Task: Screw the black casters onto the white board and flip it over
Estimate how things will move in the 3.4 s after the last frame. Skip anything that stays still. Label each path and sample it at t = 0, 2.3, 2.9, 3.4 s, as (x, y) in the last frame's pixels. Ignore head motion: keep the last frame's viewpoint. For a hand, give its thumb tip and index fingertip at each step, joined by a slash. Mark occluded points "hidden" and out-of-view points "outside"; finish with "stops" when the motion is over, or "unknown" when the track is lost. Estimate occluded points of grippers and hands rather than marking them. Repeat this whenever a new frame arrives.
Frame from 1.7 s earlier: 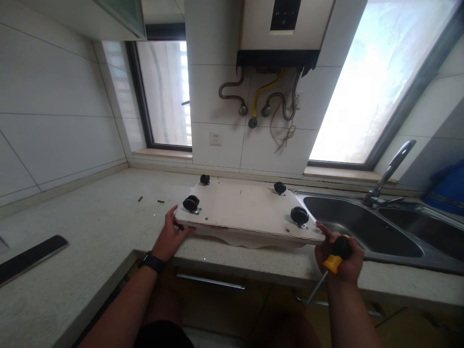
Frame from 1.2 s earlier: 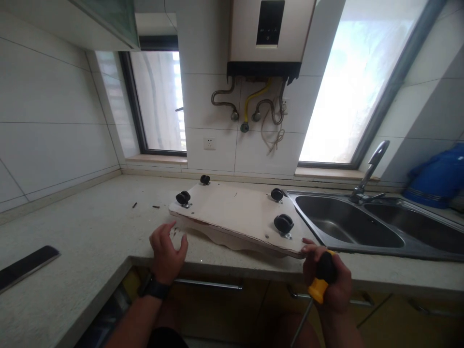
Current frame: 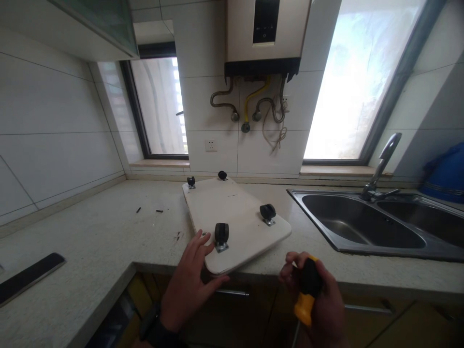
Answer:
white board with black casters: (232, 220) hidden (204, 227) (219, 215)
yellow and black screwdriver: (304, 306) (254, 279) (292, 275) (292, 277)
right hand: (314, 259)/(302, 268) (242, 269)/(237, 265) (286, 232)/(283, 233) (287, 233)/(280, 238)

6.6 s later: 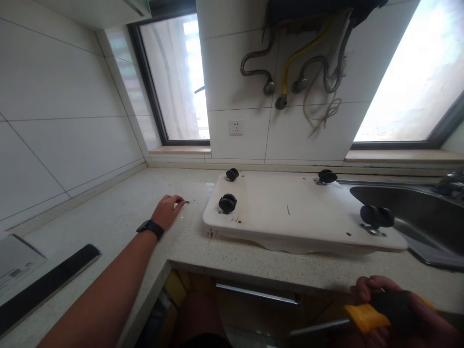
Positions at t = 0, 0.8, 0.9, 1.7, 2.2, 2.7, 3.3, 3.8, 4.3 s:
yellow and black screwdriver: (366, 317) (391, 320) (392, 319) (387, 329) (376, 322) (361, 310) (321, 290) (340, 266) (310, 242)
small dark screw: hidden (275, 282) (274, 281) (260, 272) (259, 269) (260, 272) (250, 246) (264, 219) (266, 212)
left hand: (185, 201)/(184, 202) (277, 279)/(275, 281) (278, 283)/(277, 284) (272, 275)/(271, 274) (271, 276)/(273, 276) (275, 281)/(279, 281) (265, 257)/(258, 237) (220, 218)/(220, 212) (231, 249)/(232, 242)
right hand: (400, 299)/(372, 284) outside/(427, 312) outside/(430, 312) outside/(435, 333) outside/(414, 322) (428, 323)/(388, 304) (354, 298)/(336, 288) (380, 277)/(361, 270) (355, 259)/(335, 252)

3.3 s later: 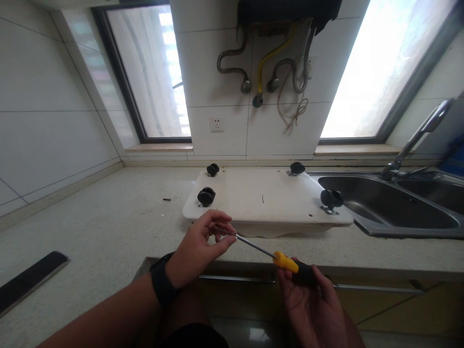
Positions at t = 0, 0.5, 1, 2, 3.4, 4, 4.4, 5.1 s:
yellow and black screwdriver: (285, 262) (301, 240) (277, 223) (320, 233) (310, 234) (306, 235) (294, 213) (236, 182)
small dark screw: (223, 230) (241, 208) (243, 202) hidden (218, 209) stops
left hand: (235, 237)/(230, 222) (196, 209)/(196, 203) (208, 237)/(208, 230) (303, 267)/(300, 264) (213, 208)/(220, 200) (212, 211)/(221, 199) (177, 208)/(175, 204) (186, 211)/(192, 216)
right hand: (308, 264)/(296, 259) (327, 244)/(315, 241) (309, 232)/(296, 229) (349, 245)/(335, 236) (338, 237)/(324, 233) (335, 235)/(319, 232) (322, 194)/(322, 192) (251, 161)/(255, 159)

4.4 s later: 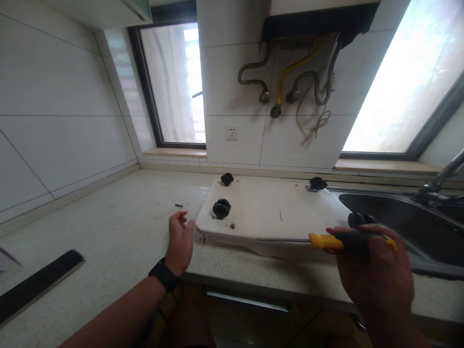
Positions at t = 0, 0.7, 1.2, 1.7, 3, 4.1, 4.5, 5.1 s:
yellow and black screwdriver: (325, 242) (260, 202) (233, 194) (229, 192) (236, 191) (238, 186) (241, 185) (243, 187)
left hand: (191, 220)/(190, 215) (200, 222)/(205, 228) unknown
right hand: (363, 226)/(360, 221) (280, 182)/(283, 179) (235, 170)/(225, 163) (232, 175)/(216, 151) (238, 176)/(226, 151) (240, 178)/(243, 152) (250, 173)/(250, 150) (249, 173)/(253, 148)

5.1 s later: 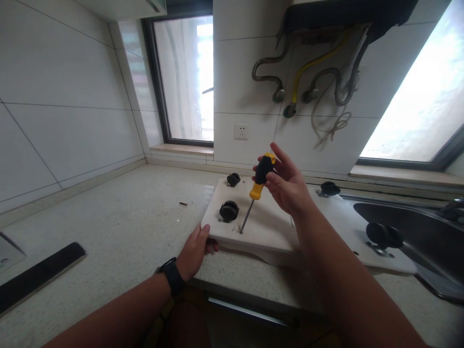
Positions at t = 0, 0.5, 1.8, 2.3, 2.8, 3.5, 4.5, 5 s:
yellow and black screwdriver: (256, 190) (255, 190) (260, 192) (258, 191) (255, 190) (257, 189) (257, 190) (247, 195)
left hand: (208, 223)/(213, 235) (208, 223)/(213, 236) (220, 241)/(212, 217) stops
right hand: (264, 176)/(270, 148) (262, 178)/(269, 147) (264, 176)/(272, 157) (261, 180)/(274, 149) (262, 180)/(266, 151) (259, 180)/(267, 154) (262, 181)/(267, 151) (239, 193)/(246, 154)

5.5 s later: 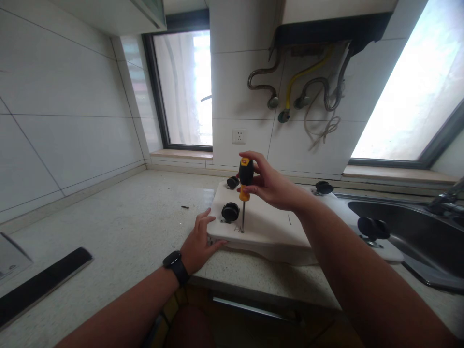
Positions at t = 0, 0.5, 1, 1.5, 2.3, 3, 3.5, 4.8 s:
left hand: (223, 240)/(215, 219) (224, 241)/(215, 218) (224, 245)/(224, 223) (224, 246)/(223, 224) (224, 247)/(225, 225) (225, 247)/(225, 224) (225, 247)/(225, 224) (228, 250)/(227, 226)
right hand: (244, 191)/(239, 157) (238, 195)/(236, 161) (235, 198)/(229, 162) (239, 196)/(242, 162) (250, 179)/(242, 156) (250, 183)/(242, 160) (248, 172)/(241, 158) (236, 179)/(236, 157)

